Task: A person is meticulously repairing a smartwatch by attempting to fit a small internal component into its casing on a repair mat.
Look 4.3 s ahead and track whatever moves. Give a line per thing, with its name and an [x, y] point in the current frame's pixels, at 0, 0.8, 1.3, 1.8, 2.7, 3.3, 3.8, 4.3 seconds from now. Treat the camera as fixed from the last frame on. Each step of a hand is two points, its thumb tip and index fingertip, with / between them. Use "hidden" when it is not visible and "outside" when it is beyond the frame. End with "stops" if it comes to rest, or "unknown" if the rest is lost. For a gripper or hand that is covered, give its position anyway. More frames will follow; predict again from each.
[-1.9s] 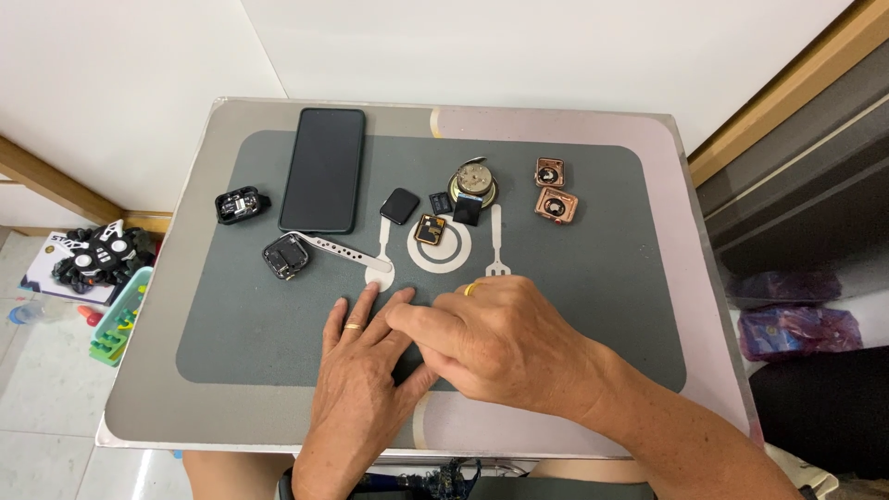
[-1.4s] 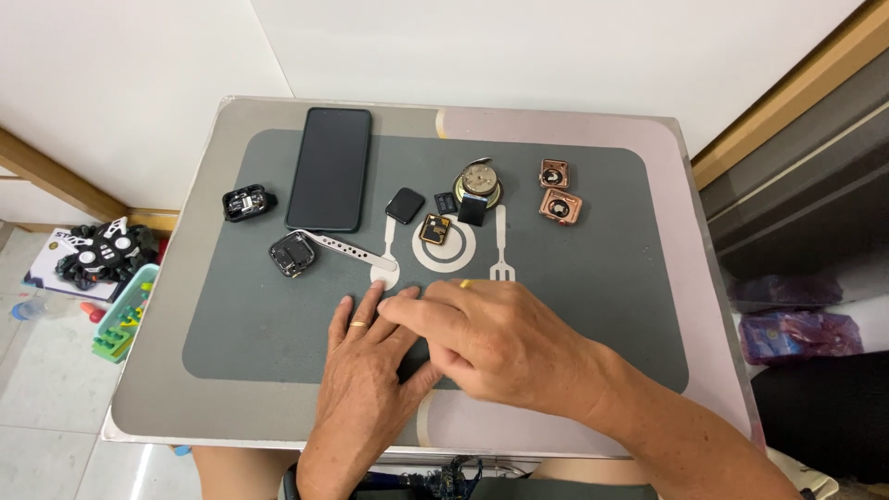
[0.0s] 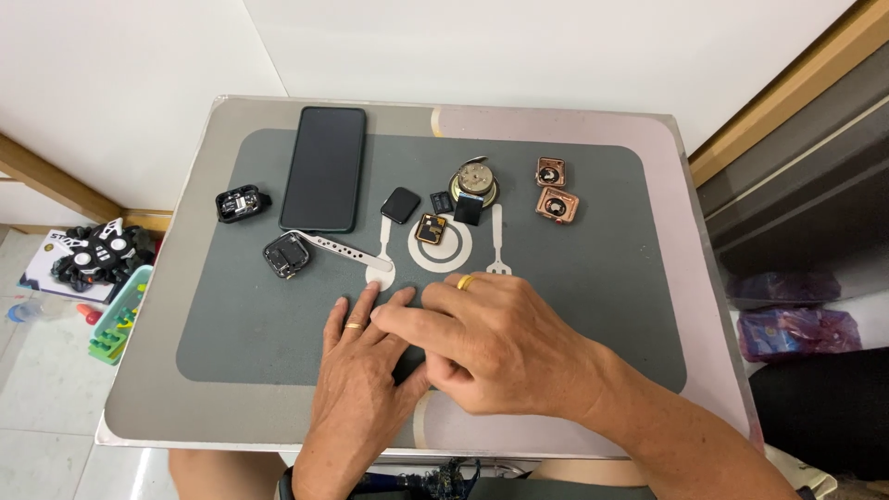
right hand: [445, 323]/[380, 314] [443, 326]/[380, 319] [439, 315]/[399, 317] [446, 304]/[405, 313] [391, 362]/[415, 295] [442, 314]/[403, 280] [428, 300]/[409, 308] [447, 319]/[383, 309]

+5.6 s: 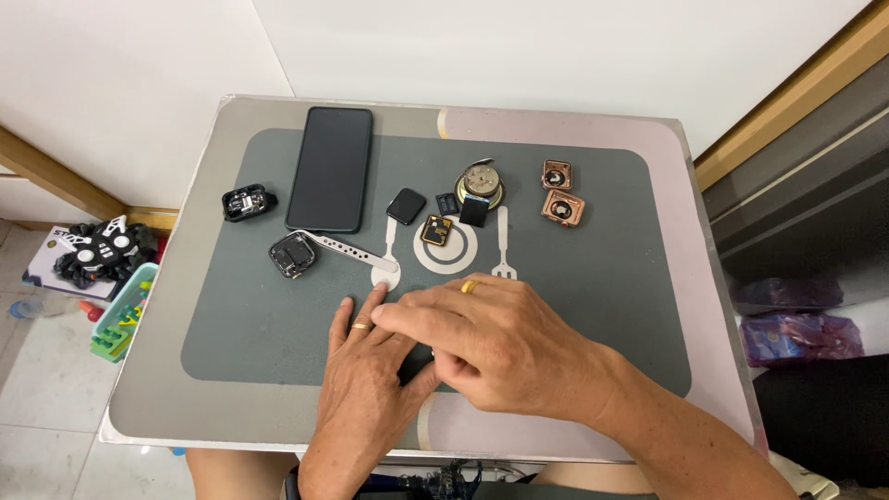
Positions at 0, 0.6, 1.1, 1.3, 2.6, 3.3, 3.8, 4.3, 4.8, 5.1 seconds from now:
right hand: [449, 325]/[383, 315] [449, 327]/[383, 312] [445, 303]/[400, 298] [442, 323]/[384, 318] [429, 310]/[406, 306] [436, 299]/[402, 293] [447, 305]/[393, 295] [427, 304]/[422, 309] [460, 317]/[401, 303] [438, 301]/[420, 310]

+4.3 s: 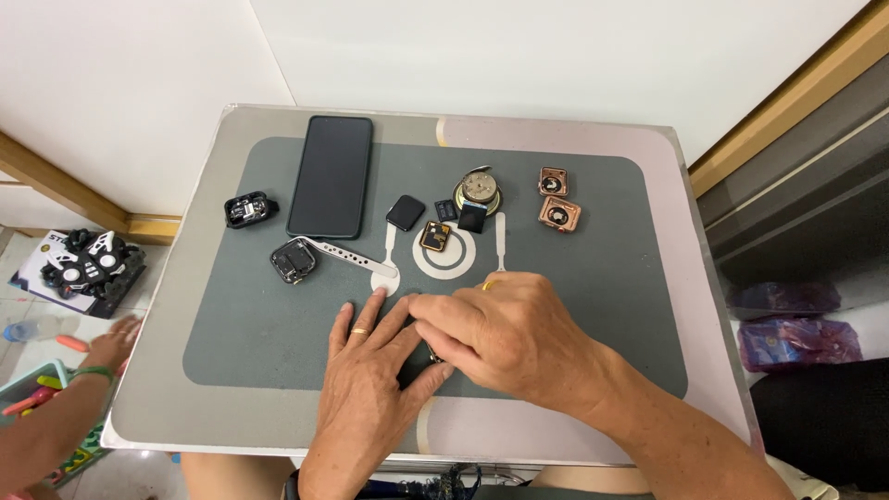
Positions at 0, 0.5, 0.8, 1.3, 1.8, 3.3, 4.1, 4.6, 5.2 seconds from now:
right hand: [425, 308]/[420, 312] [457, 320]/[399, 307] [435, 305]/[417, 313] [427, 318]/[388, 310] [434, 334]/[387, 325] [432, 317]/[407, 318] [435, 324]/[402, 322] [450, 304]/[402, 308] [441, 333]/[384, 326]

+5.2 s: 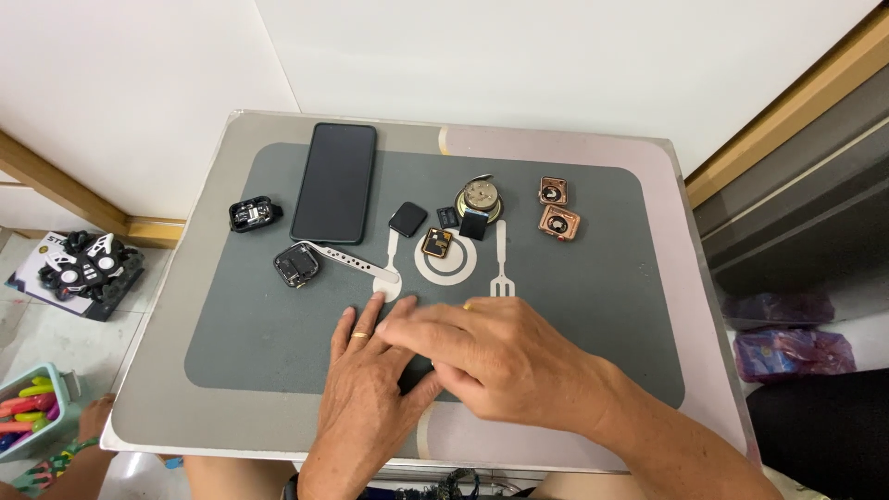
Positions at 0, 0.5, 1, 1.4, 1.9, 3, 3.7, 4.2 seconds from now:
right hand: [442, 338]/[385, 330] [422, 353]/[388, 342] [447, 334]/[395, 328] [457, 319]/[405, 312] [431, 314]/[430, 325] [451, 319]/[399, 314] [443, 316]/[402, 310] [436, 324]/[401, 309]

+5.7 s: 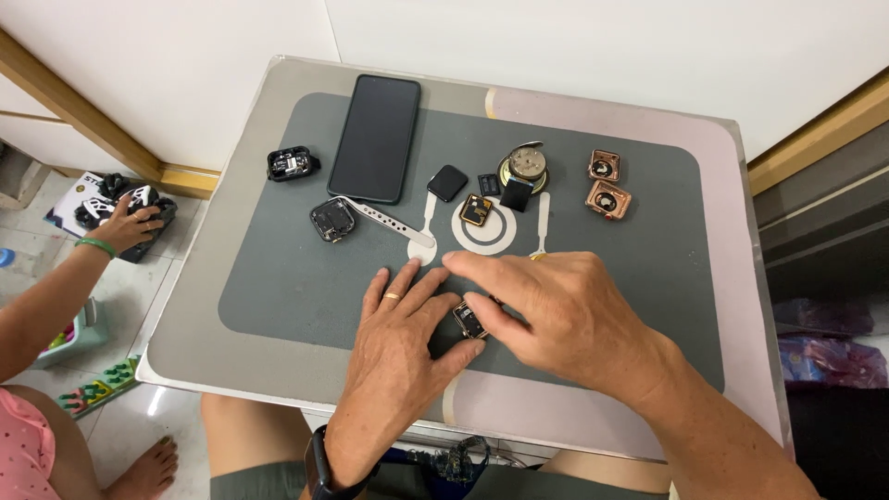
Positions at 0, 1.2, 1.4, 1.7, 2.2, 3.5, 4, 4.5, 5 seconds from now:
small black precision screwdriver: [496, 301] [505, 302] [500, 302] [512, 309] hidden hidden hidden hidden hidden
left hand: [479, 343]/[461, 305] [481, 341]/[473, 299] [483, 343]/[470, 302] [481, 350]/[458, 320] [482, 348]/[474, 295] [482, 336]/[468, 290] stops
right hand: [480, 285]/[455, 265] [474, 290]/[464, 271] [495, 289]/[452, 269] [473, 293]/[464, 271] [490, 295]/[445, 276] [474, 287]/[458, 275] [488, 284]/[446, 274] [501, 296]/[446, 274] [496, 294]/[445, 276]

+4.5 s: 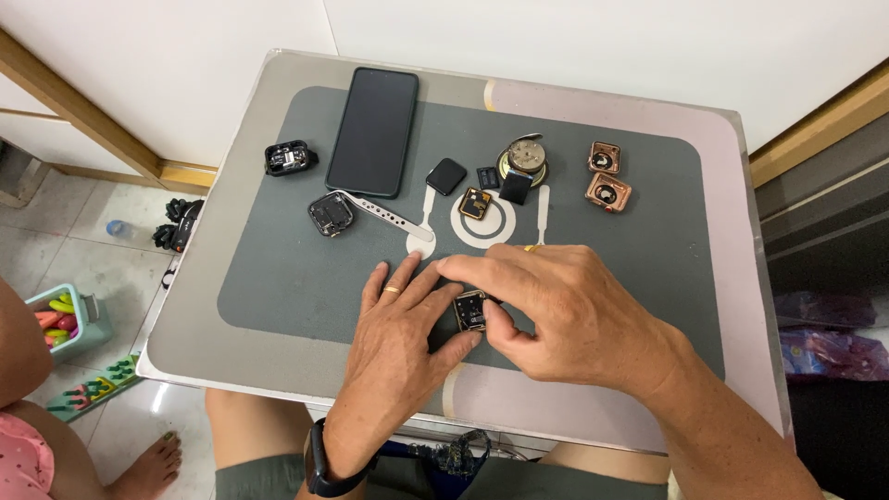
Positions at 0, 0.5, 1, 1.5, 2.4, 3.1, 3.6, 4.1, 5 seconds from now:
right hand: [498, 289]/[442, 268] [493, 287]/[441, 269] [482, 281]/[439, 269] [485, 280]/[444, 266] [491, 295]/[437, 273] [473, 288]/[440, 269] [466, 283]/[455, 265] [469, 288]/[447, 272] [482, 278]/[443, 272]

